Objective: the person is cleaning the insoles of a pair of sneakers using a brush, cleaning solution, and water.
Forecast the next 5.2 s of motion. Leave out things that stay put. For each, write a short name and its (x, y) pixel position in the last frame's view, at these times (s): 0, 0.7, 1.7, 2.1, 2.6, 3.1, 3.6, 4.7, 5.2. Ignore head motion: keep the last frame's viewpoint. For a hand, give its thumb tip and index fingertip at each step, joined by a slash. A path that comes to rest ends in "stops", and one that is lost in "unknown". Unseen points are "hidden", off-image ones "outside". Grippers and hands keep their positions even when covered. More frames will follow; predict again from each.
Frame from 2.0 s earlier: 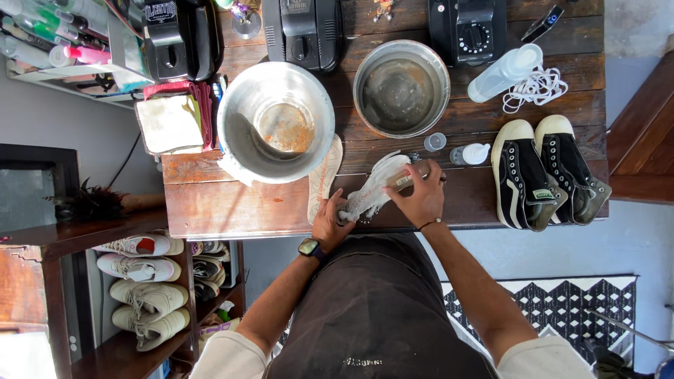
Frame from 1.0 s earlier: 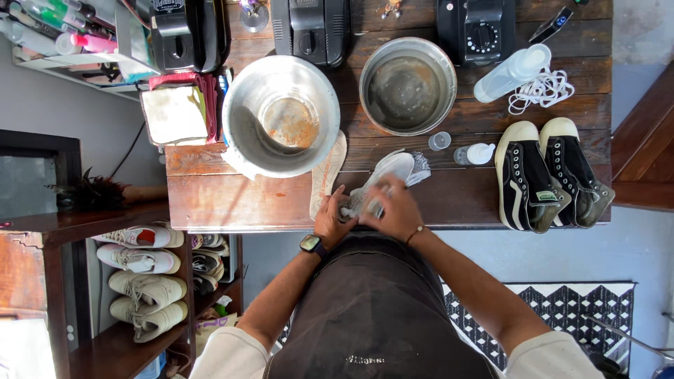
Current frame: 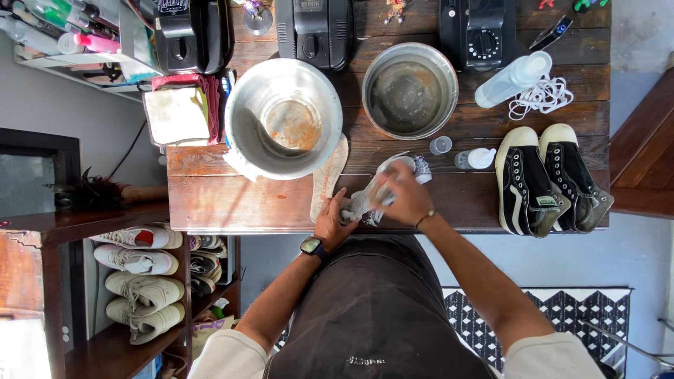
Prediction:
wooden scrub brush: (386, 187) (403, 171) (388, 178) (379, 189) (404, 174) (372, 198) (403, 167) (377, 181) (392, 192)
right hand: (366, 214)/(369, 186) (381, 195)/(392, 169) (373, 189)/(387, 165) (370, 194)/(377, 174) (383, 200)/(388, 176) (364, 204)/(370, 183) (379, 185)/(389, 165) (365, 189)/(377, 169) (371, 215)/(373, 188)

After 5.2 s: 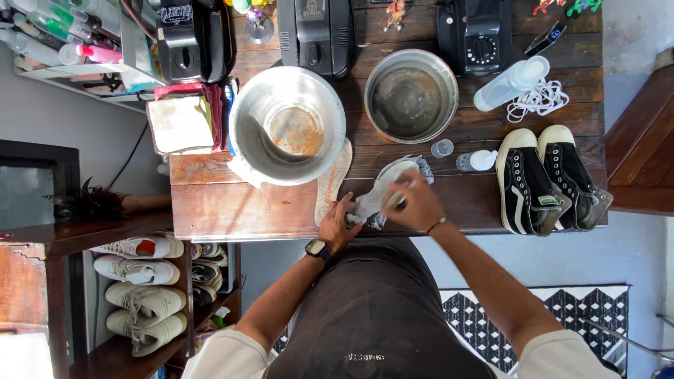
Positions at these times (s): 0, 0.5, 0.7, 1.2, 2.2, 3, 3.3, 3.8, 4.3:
wooden scrub brush: (398, 194) (394, 186) (409, 183) (381, 189) (383, 198) (431, 203) (428, 197) (423, 196) (407, 175)
left hand: (358, 221)/(351, 190) (359, 221)/(352, 189) (359, 222)/(352, 189) (359, 221)/(351, 190) (358, 221)/(350, 190) (386, 172)/(396, 167) (397, 187)/(356, 163) (382, 203)/(380, 163) (373, 211)/(365, 189)
right hand: (378, 217)/(379, 191) (385, 195)/(394, 173) (385, 206)/(389, 184) (374, 193)/(385, 173) (371, 208)/(378, 186) (418, 214)/(433, 194) (415, 209)/(429, 187) (411, 207)/(427, 186) (384, 190)/(399, 167)

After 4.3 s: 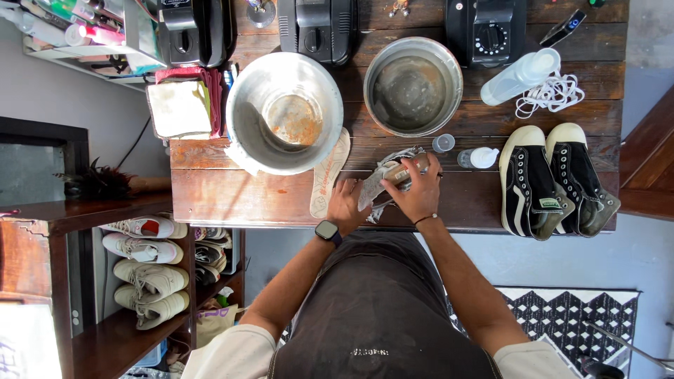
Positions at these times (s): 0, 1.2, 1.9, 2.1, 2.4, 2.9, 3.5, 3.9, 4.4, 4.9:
wooden scrub brush: (403, 172) (383, 183) (385, 184) (373, 191) (369, 193) (404, 171) (393, 172) (377, 185) (380, 179) (399, 160)
left hand: (369, 207)/(362, 183) (362, 209)/(356, 176) (364, 210)/(354, 170) (364, 209)/(353, 171) stops
right hand: (379, 186)/(395, 164) (372, 181)/(385, 165) (362, 198)/(372, 175) (363, 190)/(373, 169) (364, 190)/(373, 173) (381, 175)/(401, 158) (374, 177)/(393, 157) (364, 195)/(372, 174) (367, 182)/(379, 160) (373, 177)/(386, 157)

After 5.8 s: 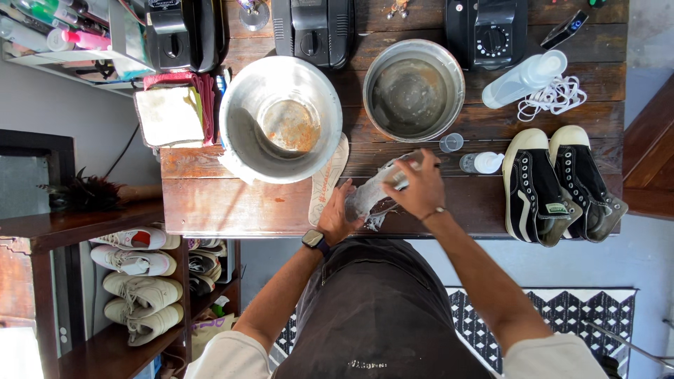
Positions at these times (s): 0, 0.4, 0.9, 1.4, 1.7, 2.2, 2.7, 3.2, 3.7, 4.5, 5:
soapy grey-white insole: (375, 189) (376, 190) (374, 191) (375, 190) (375, 188) (376, 191) (374, 192) (377, 189) (372, 191) (376, 189) (390, 181)
wooden scrub brush: (403, 172) (377, 187) (400, 172) (382, 195) (381, 194) (380, 184) (404, 172) (370, 196) (387, 179) (410, 176) (433, 186)
left hand: (363, 219)/(351, 180) (363, 218)/(351, 178) (363, 220)/(351, 180) (361, 219)/(353, 180) (362, 218)/(352, 180) (363, 218)/(353, 179) (362, 220)/(351, 179) (361, 216)/(352, 177) (362, 218)/(352, 180) (365, 217)/(358, 181) (390, 182)/(381, 151)
right hand: (381, 189)/(393, 171) (363, 191)/(374, 172) (373, 193)/(385, 175) (365, 208)/(369, 187) (364, 208)/(371, 186) (369, 191)/(380, 173) (374, 192)/(383, 172) (357, 209)/(363, 188) (370, 189)/(384, 171) (380, 192)/(393, 174) (415, 188)/(432, 174)

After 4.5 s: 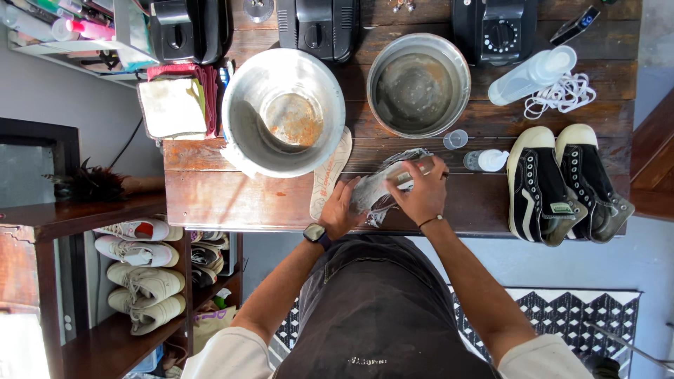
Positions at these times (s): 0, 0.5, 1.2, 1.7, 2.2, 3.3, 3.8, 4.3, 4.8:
soapy grey-white insole: (378, 185) (392, 178) (378, 196) (389, 190) (394, 180) stops
wooden scrub brush: (412, 173) (435, 183) (408, 170) (403, 193) (386, 187) (416, 173) (390, 187) (385, 188) (393, 184)
left hand: (366, 214)/(359, 177) (392, 178)/(384, 147) (349, 199)/(347, 196) (367, 214)/(365, 190) stops
right hand: (381, 188)/(395, 170) (417, 185)/(434, 171) (396, 182)/(406, 157) (374, 206)/(390, 184) (373, 192)/(388, 172) (388, 185)/(403, 168) (370, 205)/(379, 180) (370, 191)/(385, 175) (371, 187)/(390, 172)

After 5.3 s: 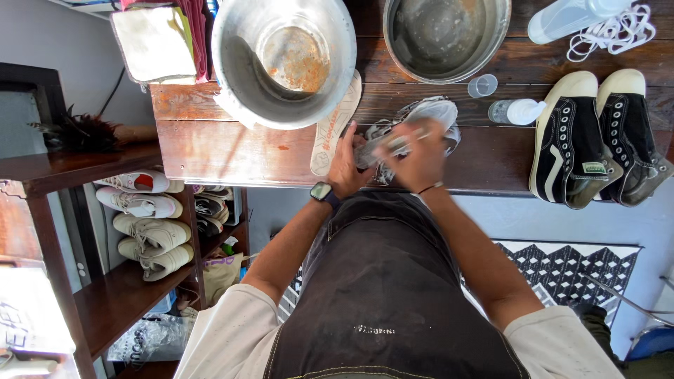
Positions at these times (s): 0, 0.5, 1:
wooden scrub brush: (402, 141) (398, 148) (444, 131)
right hand: (377, 154)/(392, 134) (385, 150)/(402, 131) (404, 144)/(424, 128)

